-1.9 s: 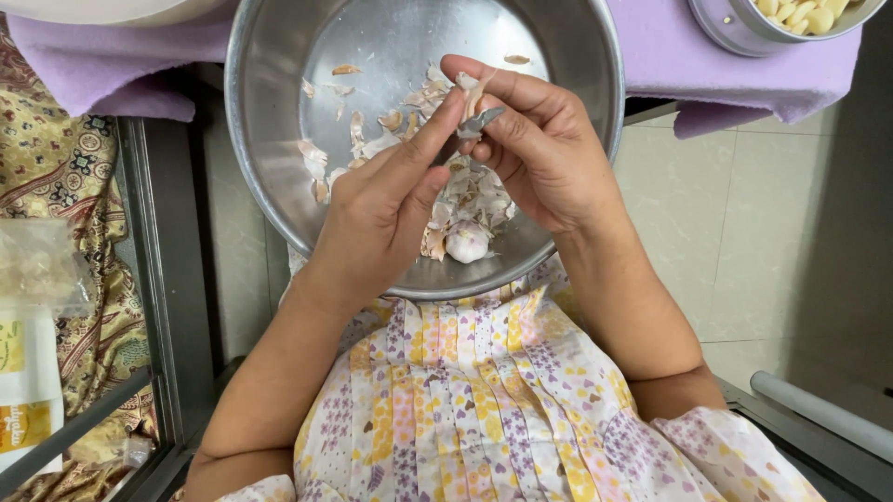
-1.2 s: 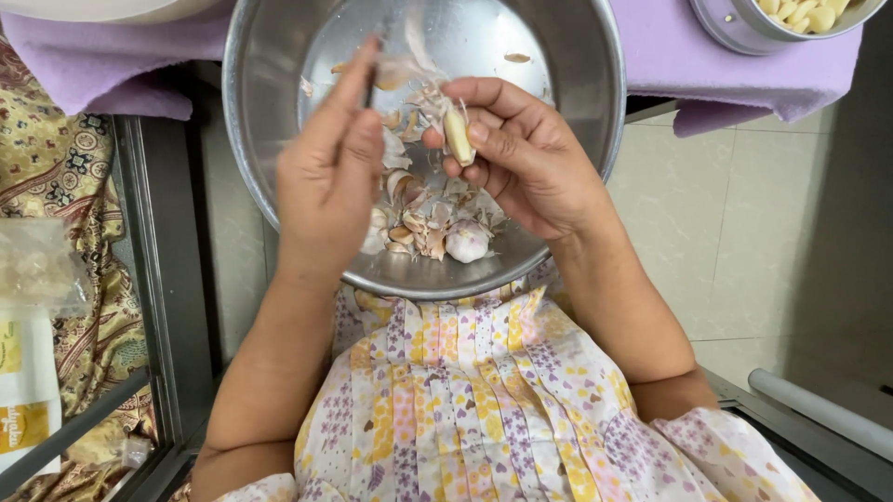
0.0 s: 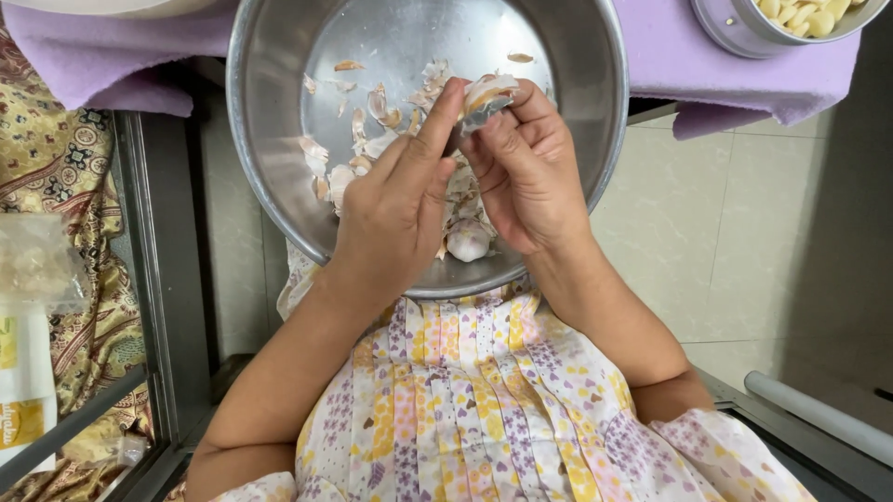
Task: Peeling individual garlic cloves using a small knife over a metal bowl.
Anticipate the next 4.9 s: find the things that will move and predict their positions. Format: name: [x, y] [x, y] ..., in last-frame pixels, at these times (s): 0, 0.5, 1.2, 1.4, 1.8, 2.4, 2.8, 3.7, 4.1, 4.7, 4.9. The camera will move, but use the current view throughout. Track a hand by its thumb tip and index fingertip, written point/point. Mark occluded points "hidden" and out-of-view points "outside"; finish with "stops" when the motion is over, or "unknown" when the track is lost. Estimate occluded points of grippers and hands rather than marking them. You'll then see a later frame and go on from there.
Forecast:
small knife with green handle: [449, 145] [414, 134] [438, 153] [433, 150] [429, 151] [418, 150] [359, 121] [450, 138] [390, 122] [346, 113] [338, 108]
slender garlic clove: [487, 96] [461, 127] [476, 115] [486, 116] [475, 105] [480, 114] [491, 111] [497, 97] [665, 3] hidden hidden
left hand: [446, 159]/[454, 97] [411, 147]/[422, 86] [440, 167]/[442, 89] [438, 164]/[451, 95] [426, 163]/[445, 102] [412, 156]/[424, 92] [364, 127]/[358, 50] [453, 156]/[467, 88] [394, 135]/[392, 60] [349, 108]/[335, 41] [344, 106]/[317, 27]
right hand: [487, 120]/[497, 100] [475, 126]/[463, 99] [467, 131]/[479, 90] [472, 133]/[490, 88] [493, 110]/[492, 86] [480, 138]/[486, 72] [504, 126]/[506, 75] [507, 116]/[515, 86] [675, 15]/outside [448, 114]/[446, 83] [406, 192]/[381, 183]

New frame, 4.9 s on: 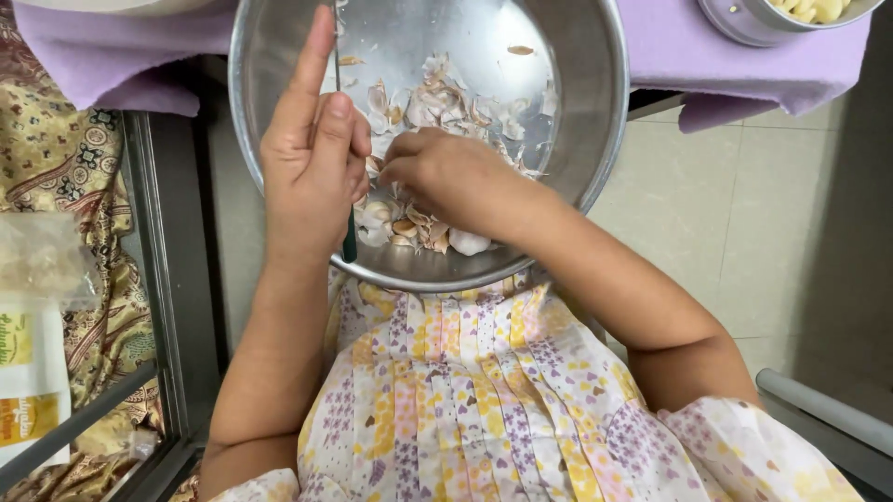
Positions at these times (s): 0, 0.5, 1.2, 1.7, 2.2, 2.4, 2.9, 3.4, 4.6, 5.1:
small knife with green handle: [339, 100] [395, 121] [455, 136] [427, 116] [380, 87] [409, 105] [443, 141] [451, 139] [454, 139] [363, 91]
plump garlic clove: hidden [452, 85] [481, 80] [467, 107] [469, 117] [473, 101] [477, 92] [476, 93] [495, 113] [463, 115]
left hand: [345, 97]/[317, 20] [397, 137]/[387, 58] [449, 154]/[459, 87] [427, 130]/[441, 65] [389, 99]/[378, 21] [414, 127]/[410, 51] [452, 157]/[447, 75] [443, 146]/[451, 84] [442, 154]/[463, 94] [378, 108]/[365, 28]
right hand: [409, 185]/[384, 177] [452, 92]/[441, 48] [494, 101]/[473, 59] [484, 106]/[471, 79] [481, 111]/[457, 91] [492, 101]/[473, 72] [491, 112]/[490, 73] [485, 117]/[491, 84] [481, 125]/[484, 74] [471, 144]/[466, 87]

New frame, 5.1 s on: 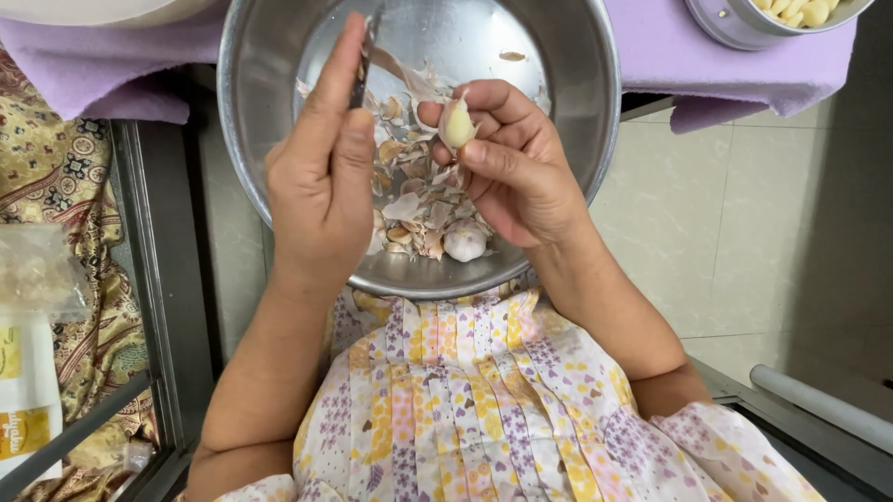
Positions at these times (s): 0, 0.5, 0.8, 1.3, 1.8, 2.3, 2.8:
small knife with green handle: [356, 103] [416, 160] [422, 147] [409, 138] [365, 118] [350, 112] [335, 109]
plump garlic clove: [456, 124] [469, 109] [470, 112] [469, 119] [491, 95] hidden hidden
left hand: [370, 120]/[356, 41] [428, 169]/[439, 96] [423, 166]/[436, 100] [417, 156]/[419, 85] [369, 126]/[341, 42] [356, 126]/[344, 53] [337, 108]/[335, 62]
right hand: [465, 153]/[459, 96] [466, 133]/[477, 80] [477, 127]/[478, 80] [468, 137]/[479, 75] [490, 121]/[500, 65] outside outside

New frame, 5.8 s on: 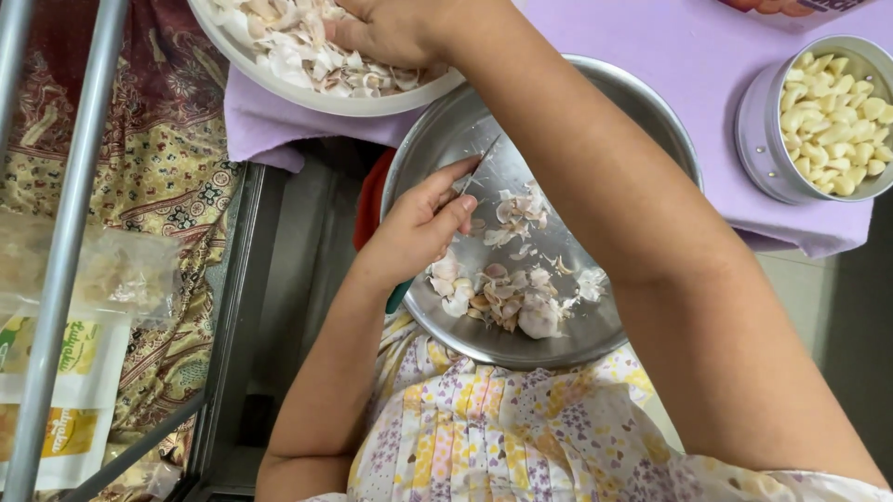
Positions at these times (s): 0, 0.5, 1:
handful of garlic skins: [339, 39] [385, 40] hidden
right hand: [325, 27]/[344, 15] [453, 22]/[479, 29] [549, 305]/[552, 225]

